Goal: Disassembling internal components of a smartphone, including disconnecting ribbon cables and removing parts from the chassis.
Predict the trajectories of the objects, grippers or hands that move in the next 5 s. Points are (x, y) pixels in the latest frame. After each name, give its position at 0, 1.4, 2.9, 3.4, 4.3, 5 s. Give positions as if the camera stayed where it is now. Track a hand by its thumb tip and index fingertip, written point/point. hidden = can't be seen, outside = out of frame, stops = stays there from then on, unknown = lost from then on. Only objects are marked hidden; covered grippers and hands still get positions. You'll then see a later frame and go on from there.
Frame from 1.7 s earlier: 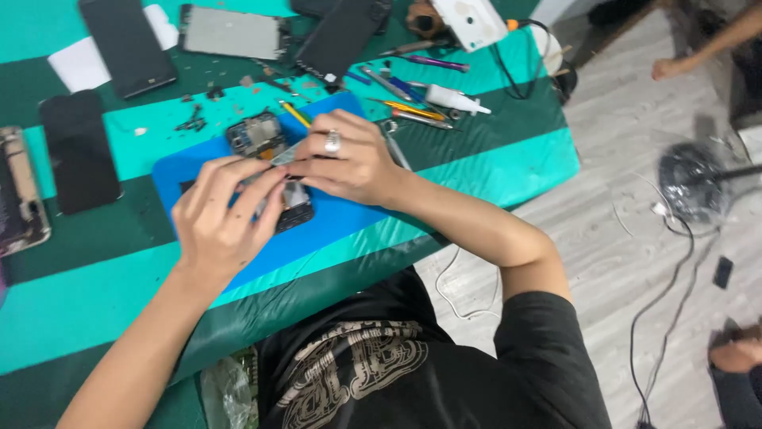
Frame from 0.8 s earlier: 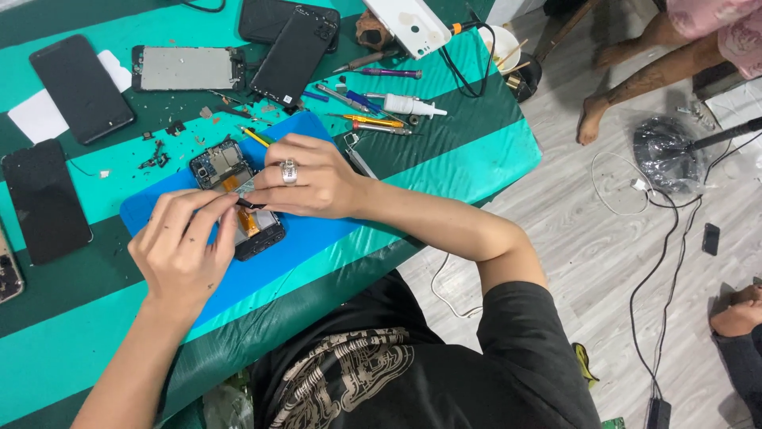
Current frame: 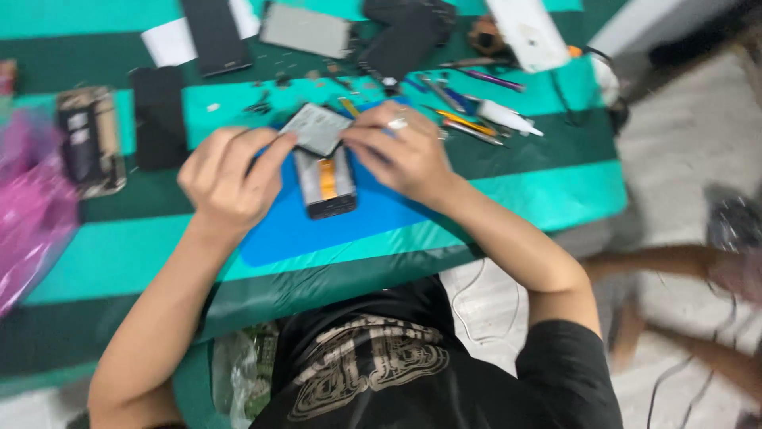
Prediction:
grey phone battery with white label: (316, 129) (177, 75) (187, 91) stops
opened smartphone chassis: (324, 170) (324, 170) (324, 170) (321, 167) (340, 105) (313, 101)
blue motherboard with metal shields: (316, 125) (316, 125) (316, 125) (316, 125) (337, 61) (305, 60)
black precision screwdriver: hidden (318, 171) (325, 172) (335, 163) (326, 163) (326, 163)
orange ribbon cable: (326, 179) (326, 179) (326, 179) (326, 179) (357, 196) (356, 171)
left hand: (284, 138)/(291, 138) (149, 81)/(176, 76) unknown
right hand: (350, 136)/(344, 134) (352, 146)/(351, 143) (351, 149)/(348, 149) (350, 166)/(352, 149) (368, 130)/(385, 122) (344, 163)/(340, 157)

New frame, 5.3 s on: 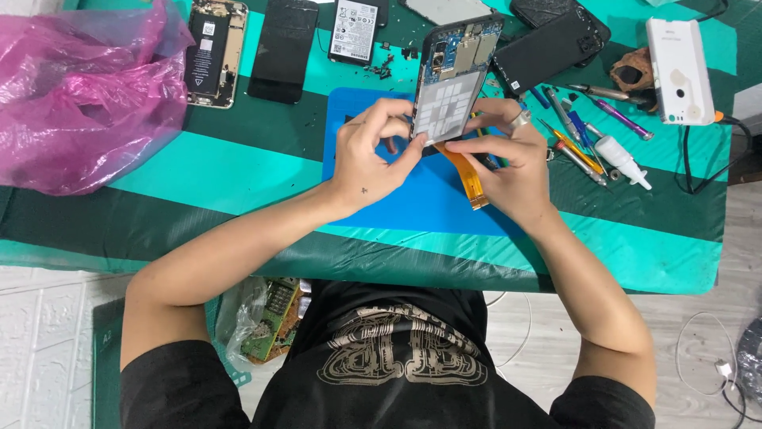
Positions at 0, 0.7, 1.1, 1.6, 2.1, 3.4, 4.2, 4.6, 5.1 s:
opened smartphone chassis: (454, 83) (437, 75) (420, 71) (408, 77) (396, 117) (405, 165) (427, 187) stops
blue motherboard with metal shields: (462, 49) (434, 27) (402, 23) (382, 37) (353, 110) (371, 186) (411, 185) (436, 184) (436, 184)
black bottom speaker cover: hidden (445, 144) (449, 132) (453, 127) (466, 125) hidden hidden hidden hidden
orange ribbon cable: (468, 178) (458, 106) (445, 91) (435, 86) (431, 165) (467, 185) (448, 178) (455, 190) (452, 188)
left hand: (421, 134)/(417, 117) (422, 124)/(416, 98) (425, 128)/(402, 106) (429, 132)/(412, 89) (433, 133)/(418, 138) (438, 153)/(427, 166) (454, 177)/(428, 184) (446, 166)/(429, 177) (446, 167)/(439, 172)
right hand: (453, 143)/(449, 142) (479, 135)/(480, 101) (469, 133)/(477, 118) (449, 142)/(476, 113) (454, 136)/(480, 119) (452, 148)/(474, 110) (466, 145)/(469, 127) (458, 147)/(465, 116) (457, 149)/(462, 120)

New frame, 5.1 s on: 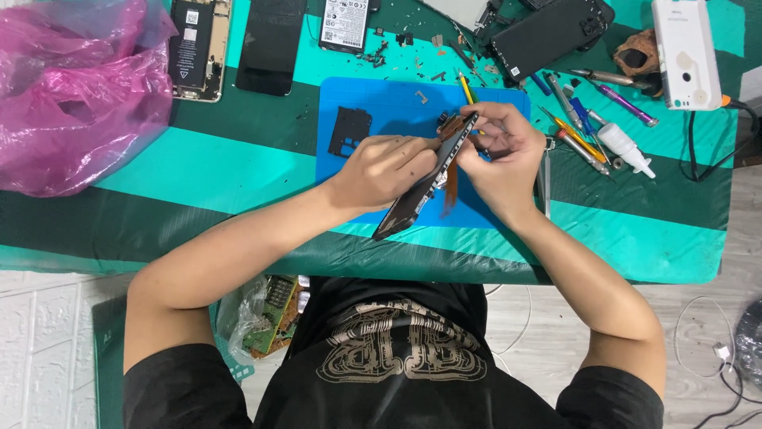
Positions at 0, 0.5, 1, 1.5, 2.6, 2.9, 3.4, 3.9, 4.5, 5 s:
opened smartphone chassis: (426, 176) (426, 173) (392, 110) (383, 97) (367, 86) (362, 94) (362, 107) (360, 108) (361, 105) (386, 116)
blue motherboard with metal shields: (438, 182) (438, 182) (438, 182) (421, 176) (461, 144) (467, 127) (495, 130) (505, 129) (489, 153) (511, 149)
black bottom speaker cover: hidden hidden (454, 102) (445, 104) (430, 96) (429, 91) (433, 95) (433, 87) (431, 87) (429, 93)
orange ribbon cable: (451, 181) (471, 178) (458, 140) (410, 103) (389, 80) (385, 88) (396, 97) (433, 109) (455, 106) (453, 124)
left hand: (445, 159)/(438, 164) (449, 159)/(436, 165) (405, 104)/(409, 108) (418, 118)/(419, 124) (418, 101)/(413, 121) (416, 103)/(412, 124) (419, 125)/(427, 91) (415, 128)/(412, 87) (422, 110)/(412, 109) (414, 108)/(401, 106)
right hand: (456, 139)/(461, 109) (464, 135)/(463, 106) (471, 133)/(464, 94) (430, 170)/(428, 149) (453, 159)/(461, 109) (474, 122)/(466, 129) (486, 157)/(480, 158) (488, 158)/(487, 159) (478, 148)/(485, 160) (493, 140)/(511, 146)

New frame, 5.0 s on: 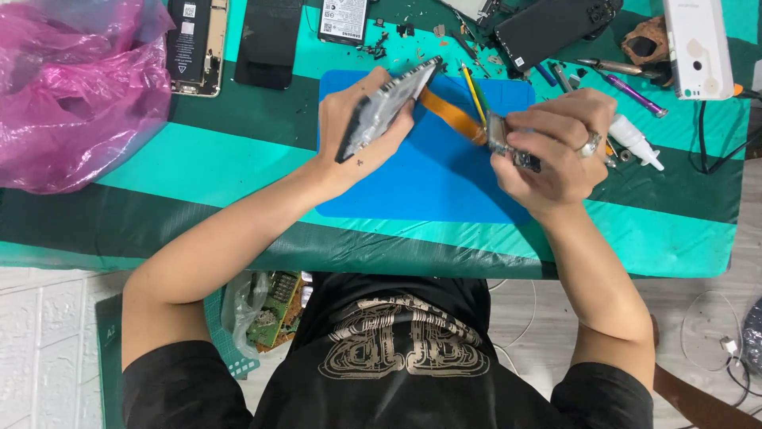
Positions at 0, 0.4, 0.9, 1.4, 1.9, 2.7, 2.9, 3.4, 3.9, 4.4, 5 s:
opened smartphone chassis: (386, 110) (364, 65) (365, 61) (385, 80) (386, 88) (380, 80) (383, 100) (396, 129) (401, 145) (403, 147) (384, 126)
blue motherboard with metal shields: (510, 143) (527, 101) (510, 120) (484, 145) (486, 169) (495, 169) (492, 169) (472, 166) stops
black bottom speaker cover: (429, 85) (428, 89) (432, 82) (438, 94) (441, 91) (442, 89) (444, 95) (461, 112) (460, 115) (463, 115) (456, 124)
orange ribbon cable: (454, 117) (381, 68) (379, 64) (402, 84) (438, 125) (428, 120) (437, 138) (445, 160) (459, 171) (461, 174) (449, 149)
left hand: (414, 101)/(401, 99) (400, 93)/(397, 70) (399, 88)/(394, 62) (412, 103)/(410, 76) (414, 102)/(414, 71) (408, 103)/(409, 74) (415, 111)/(420, 92) (429, 119)/(430, 123) (432, 130)/(439, 129) (430, 131)/(440, 133) (414, 110)/(416, 111)
right hand: (494, 133)/(512, 139) (518, 96)/(524, 88) (496, 112)/(495, 99) (464, 127)/(465, 123) (468, 124)/(465, 128) (480, 122)/(479, 127) (477, 123)/(474, 129) (465, 118)/(473, 110) (474, 113)/(469, 113) (479, 120)/(473, 121) (479, 121)/(476, 126)

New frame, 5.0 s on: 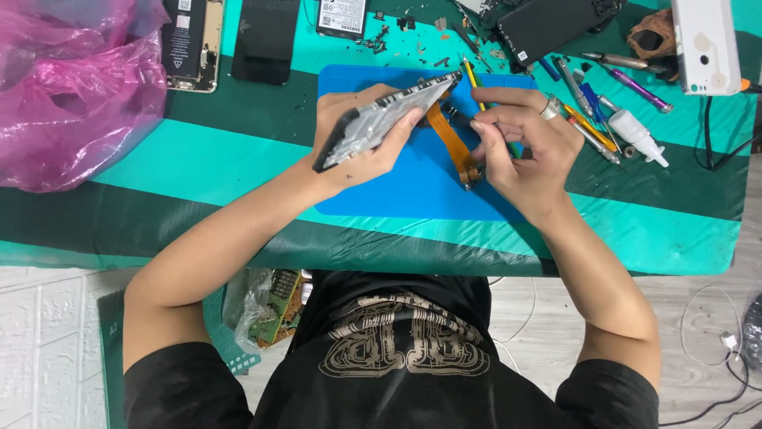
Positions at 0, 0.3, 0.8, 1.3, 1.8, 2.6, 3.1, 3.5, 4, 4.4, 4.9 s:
opened smartphone chassis: (386, 122) (378, 80) (375, 67) (374, 65) (375, 69) (400, 95) (403, 102) (402, 104) (403, 108) (403, 118) (404, 116)
blue motherboard with metal shields: (475, 169) (475, 169) (475, 160) (470, 166) (455, 183) stops
orange ribbon cable: (452, 145) (459, 142) (388, 81) (384, 76) (385, 81) (398, 108) (406, 111) (411, 114) (414, 118) (419, 125) (418, 123)
small blue charging board: hidden (446, 95) (440, 94) (440, 89) (440, 93) (453, 146) (453, 151) (449, 160) (447, 163) (442, 177) (442, 175)
left hand: (417, 105)/(418, 106) (413, 102)/(414, 87) (395, 91)/(393, 58) (392, 84)/(387, 49) (392, 89)/(394, 66) (407, 128)/(415, 96) (411, 125)/(417, 91) (416, 130)/(424, 104) (416, 131)/(423, 108) (419, 138)/(429, 119) (425, 141)/(424, 110)
right hand: (484, 117)/(480, 122) (478, 111)/(482, 115) (491, 108)/(496, 107) (488, 153)/(490, 148) (450, 182)/(436, 180) (452, 149)/(458, 110) (483, 132)/(473, 113) (459, 146)/(452, 137) (457, 148)/(455, 139) (454, 159)/(453, 155) (454, 152)/(453, 134)

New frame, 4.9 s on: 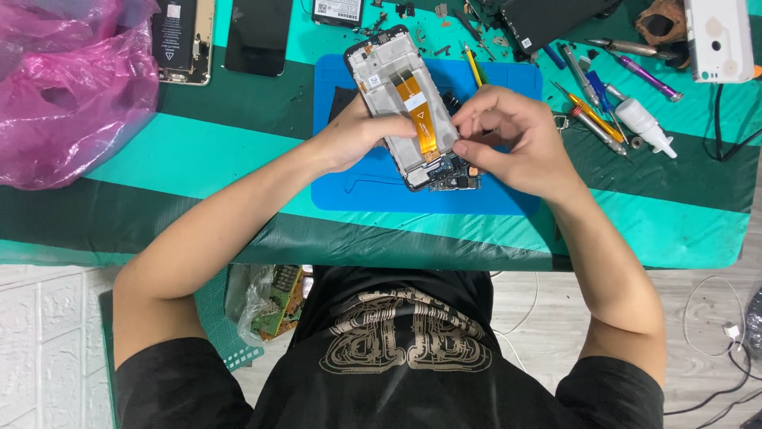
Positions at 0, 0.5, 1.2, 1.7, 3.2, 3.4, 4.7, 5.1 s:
opened smartphone chassis: (402, 107) (404, 104) (392, 99) (391, 100) (404, 97) (404, 98) (400, 90) (380, 74)
orange ribbon cable: (418, 114) (416, 110) (415, 115) (412, 118) (427, 118) (421, 117) (457, 136) (473, 112)
small blue charging board: (443, 168) (448, 162) (447, 164) (449, 160) (463, 149) (464, 148) (466, 129) (463, 101)
left hand: (424, 134)/(424, 101) (416, 124)/(426, 103) (415, 136)/(420, 95) (413, 135)/(420, 100) (422, 134)/(425, 88) (421, 133)/(424, 89) (419, 111)/(419, 74) (405, 95)/(406, 76)
right hand: (455, 145)/(453, 126) (455, 140)/(450, 104) (464, 147)/(449, 110) (466, 160)/(445, 124) (452, 152)/(456, 138) (454, 154)/(458, 142) (450, 145)/(449, 139) (487, 108)/(478, 95)

